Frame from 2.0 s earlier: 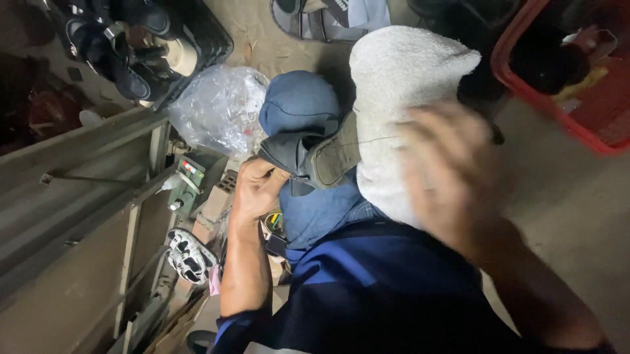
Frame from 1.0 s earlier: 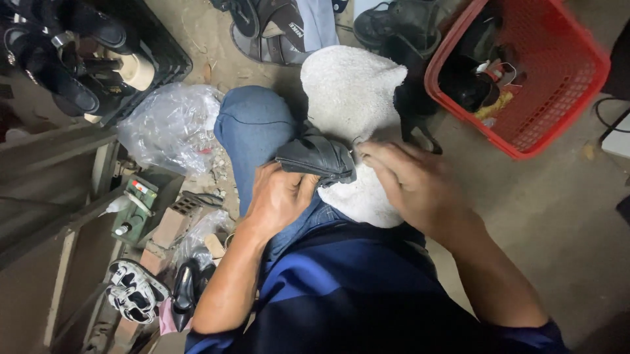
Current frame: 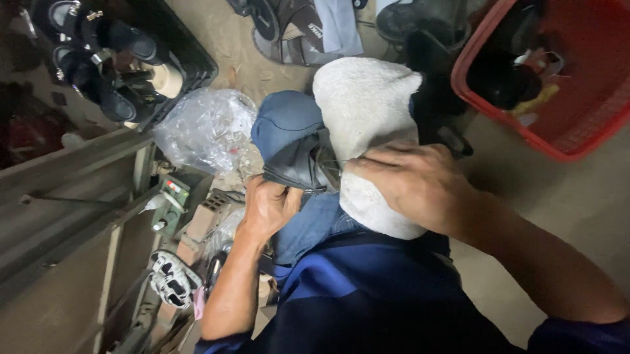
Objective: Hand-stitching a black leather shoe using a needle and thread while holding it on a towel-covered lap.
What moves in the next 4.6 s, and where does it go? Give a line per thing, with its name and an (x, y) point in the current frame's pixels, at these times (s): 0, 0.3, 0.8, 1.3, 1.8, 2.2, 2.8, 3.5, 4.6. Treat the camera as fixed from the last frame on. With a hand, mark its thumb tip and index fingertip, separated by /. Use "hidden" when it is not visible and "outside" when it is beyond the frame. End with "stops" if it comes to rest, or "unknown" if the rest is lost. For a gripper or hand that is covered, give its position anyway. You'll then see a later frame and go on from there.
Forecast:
black leather shoe: (305, 163) (299, 167) (293, 173) (302, 175) (340, 170) (368, 157) (365, 164) (378, 157) (382, 154)
wooden-handled stitching awl: hidden hidden (269, 205) (282, 208) (296, 211) (361, 192) (337, 203) hidden (371, 174)
black thread: (333, 165) (355, 160) (393, 150) (399, 159) (406, 167) (411, 174) (428, 144) (436, 151) (437, 156)
left hand: (299, 175)/(297, 194) (291, 180)/(291, 198) (283, 190)/(264, 212) (253, 215)/(254, 227) (319, 216)/(309, 191) (383, 192)/(362, 189) (342, 193)/(352, 191) (369, 195)/(380, 188) (379, 176)/(381, 171)
right hand: (364, 167)/(347, 165) (341, 169)/(321, 171) (303, 211)/(288, 179) (327, 217)/(304, 168) (409, 144)/(425, 177) (417, 195)/(435, 160) (413, 159)/(418, 145) (415, 151)/(418, 149) (414, 153)/(418, 149)

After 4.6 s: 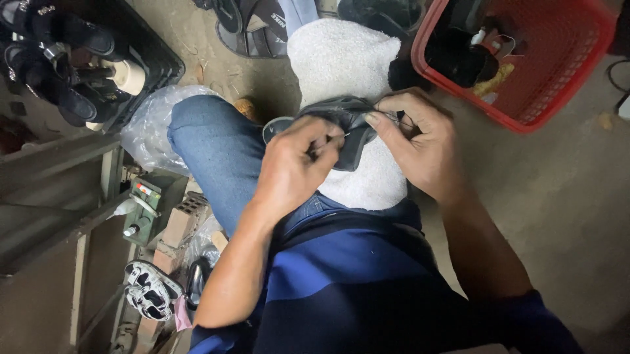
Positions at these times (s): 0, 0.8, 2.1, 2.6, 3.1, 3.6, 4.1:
black leather shoe: (345, 123) (338, 127) (344, 126) (343, 122) (286, 140) (314, 145) (308, 137)
wooden-handled stitching awl: (333, 140) (313, 147) (339, 137) (328, 151) (183, 224) (188, 199) (296, 159)
black thread: (396, 118) (388, 115) (390, 119) (392, 121) (247, 182) (381, 112) (344, 114)
left hand: (340, 141)/(342, 135) (318, 141)/(327, 136) (331, 129)/(330, 130) (336, 151)/(334, 147) (167, 219)/(177, 219) (198, 202)/(193, 198) (293, 153)/(292, 148)
right hand: (370, 112)/(375, 108) (365, 112)/(368, 109) (368, 116)/(373, 112) (363, 117)/(369, 109) (300, 133)/(305, 110) (453, 57)/(464, 98) (333, 135)/(323, 105)

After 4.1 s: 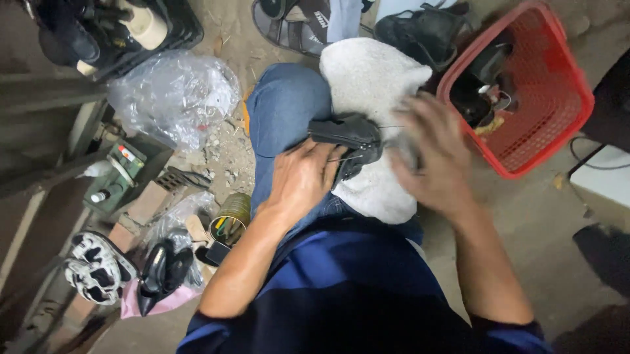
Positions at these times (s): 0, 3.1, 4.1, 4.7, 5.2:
black leather shoe: (348, 141) (355, 157) (355, 157) (400, 144) (404, 138)
wooden-handled stitching awl: (340, 159) hidden (281, 203) (384, 147) (392, 137)
black thread: (391, 127) (354, 135) stops
right hand: (391, 145)/(394, 114) (506, 185)/(516, 169) unknown

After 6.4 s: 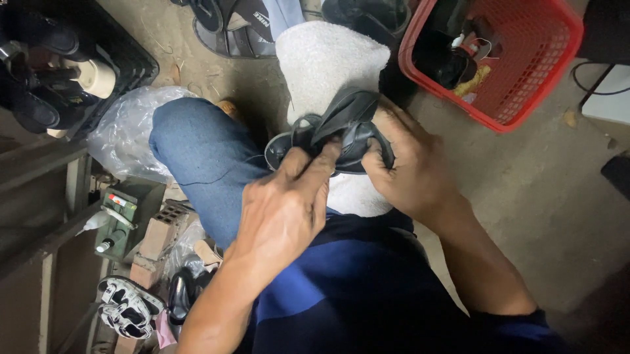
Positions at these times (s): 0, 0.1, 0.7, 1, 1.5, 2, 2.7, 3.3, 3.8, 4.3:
black leather shoe: (340, 133) (340, 133) (341, 127) (339, 127) (327, 131) (290, 135) (280, 130) (281, 129) (283, 129) (278, 132)
left hand: (321, 177)/(336, 141) (323, 185)/(337, 146) (328, 171)/(341, 131) (327, 168)/(340, 132) (310, 166)/(322, 139) (261, 159)/(282, 136) (260, 148)/(277, 131) (257, 140)/(277, 135) (263, 131)/(282, 131) (260, 143)/(275, 125)
right hand: (378, 144)/(365, 101) (379, 143)/(364, 103) (376, 141)/(362, 99) (374, 143)/(362, 102) (363, 148)/(370, 103) (300, 149)/(325, 143) (303, 132)/(327, 133) (309, 137)/(323, 116) (310, 134)/(327, 116) (303, 131)/(322, 133)

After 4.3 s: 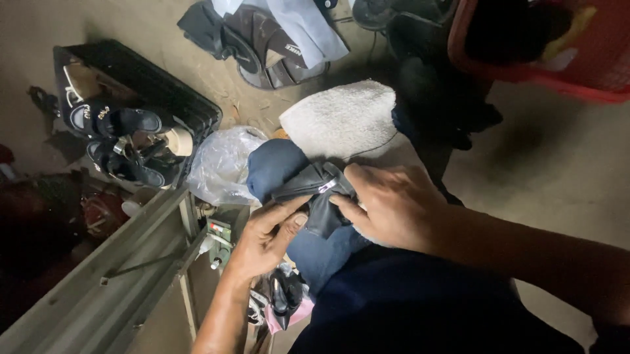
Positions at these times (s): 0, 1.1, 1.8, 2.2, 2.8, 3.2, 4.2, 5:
black leather shoe: (317, 195) (333, 188) (336, 184) (301, 217) (282, 238) (287, 234) (262, 249) (286, 218)
black thread: (374, 148) (374, 148) (374, 148) (374, 148) (355, 154) (343, 158) (321, 163) (324, 148)
left hand: (300, 216)/(310, 197) (309, 206)/(326, 200) (319, 197)/(335, 195) (281, 228)/(289, 228) (258, 259)/(266, 252) (271, 250)/(275, 238) (243, 261)/(252, 250) (273, 224)/(276, 224)
right hand: (337, 197)/(357, 193) (352, 195)/(364, 179) (350, 191)/(367, 173) (312, 249)/(314, 223) (313, 296)/(303, 289) (318, 246)/(306, 233) (298, 238)/(274, 218) (305, 219)/(288, 216)

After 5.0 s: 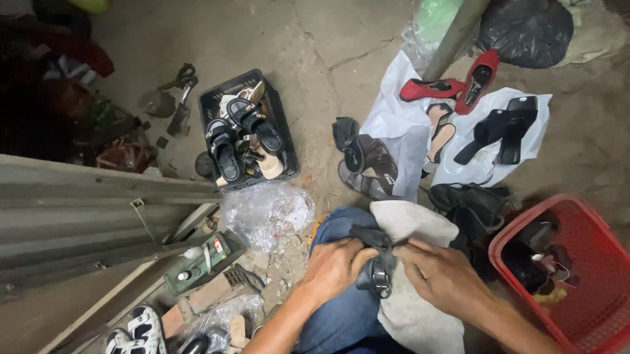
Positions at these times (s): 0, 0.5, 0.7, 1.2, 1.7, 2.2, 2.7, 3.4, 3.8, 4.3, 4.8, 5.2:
black leather shoe: (374, 260) (365, 261) (364, 262) (365, 264) (359, 262) (367, 256) (391, 259) (405, 262) (437, 274) (450, 268) (446, 267) (439, 265)
wooden-handled stitching awl: hidden hidden hidden hidden (327, 259) (294, 274) (331, 280) (402, 292) (402, 258) hidden hidden hidden
black thread: (402, 241) hidden hidden hidden hidden (339, 266) (437, 262) (338, 255) (321, 250) (325, 250) (327, 253) (325, 261)
left hand: (374, 253)/(355, 260) (358, 253)/(342, 265) (356, 252)/(337, 267) (356, 253)/(345, 263) (346, 258)/(318, 271) (310, 272)/(297, 283) (358, 254)/(345, 272) (444, 349)/(435, 288) (406, 273)/(422, 259) (434, 270)/(439, 264) (439, 259)/(433, 262) (412, 293)/(404, 297)
right hand: (406, 264)/(391, 255) (390, 258)/(377, 254) (386, 256)/(375, 254) (366, 277)/(353, 238) (358, 275)/(353, 240) (387, 269)/(383, 242) (483, 226)/(489, 257) (426, 288)/(443, 247) (459, 281)/(466, 267) (464, 284)/(454, 250) (461, 286)/(453, 249) (454, 284)/(449, 248)

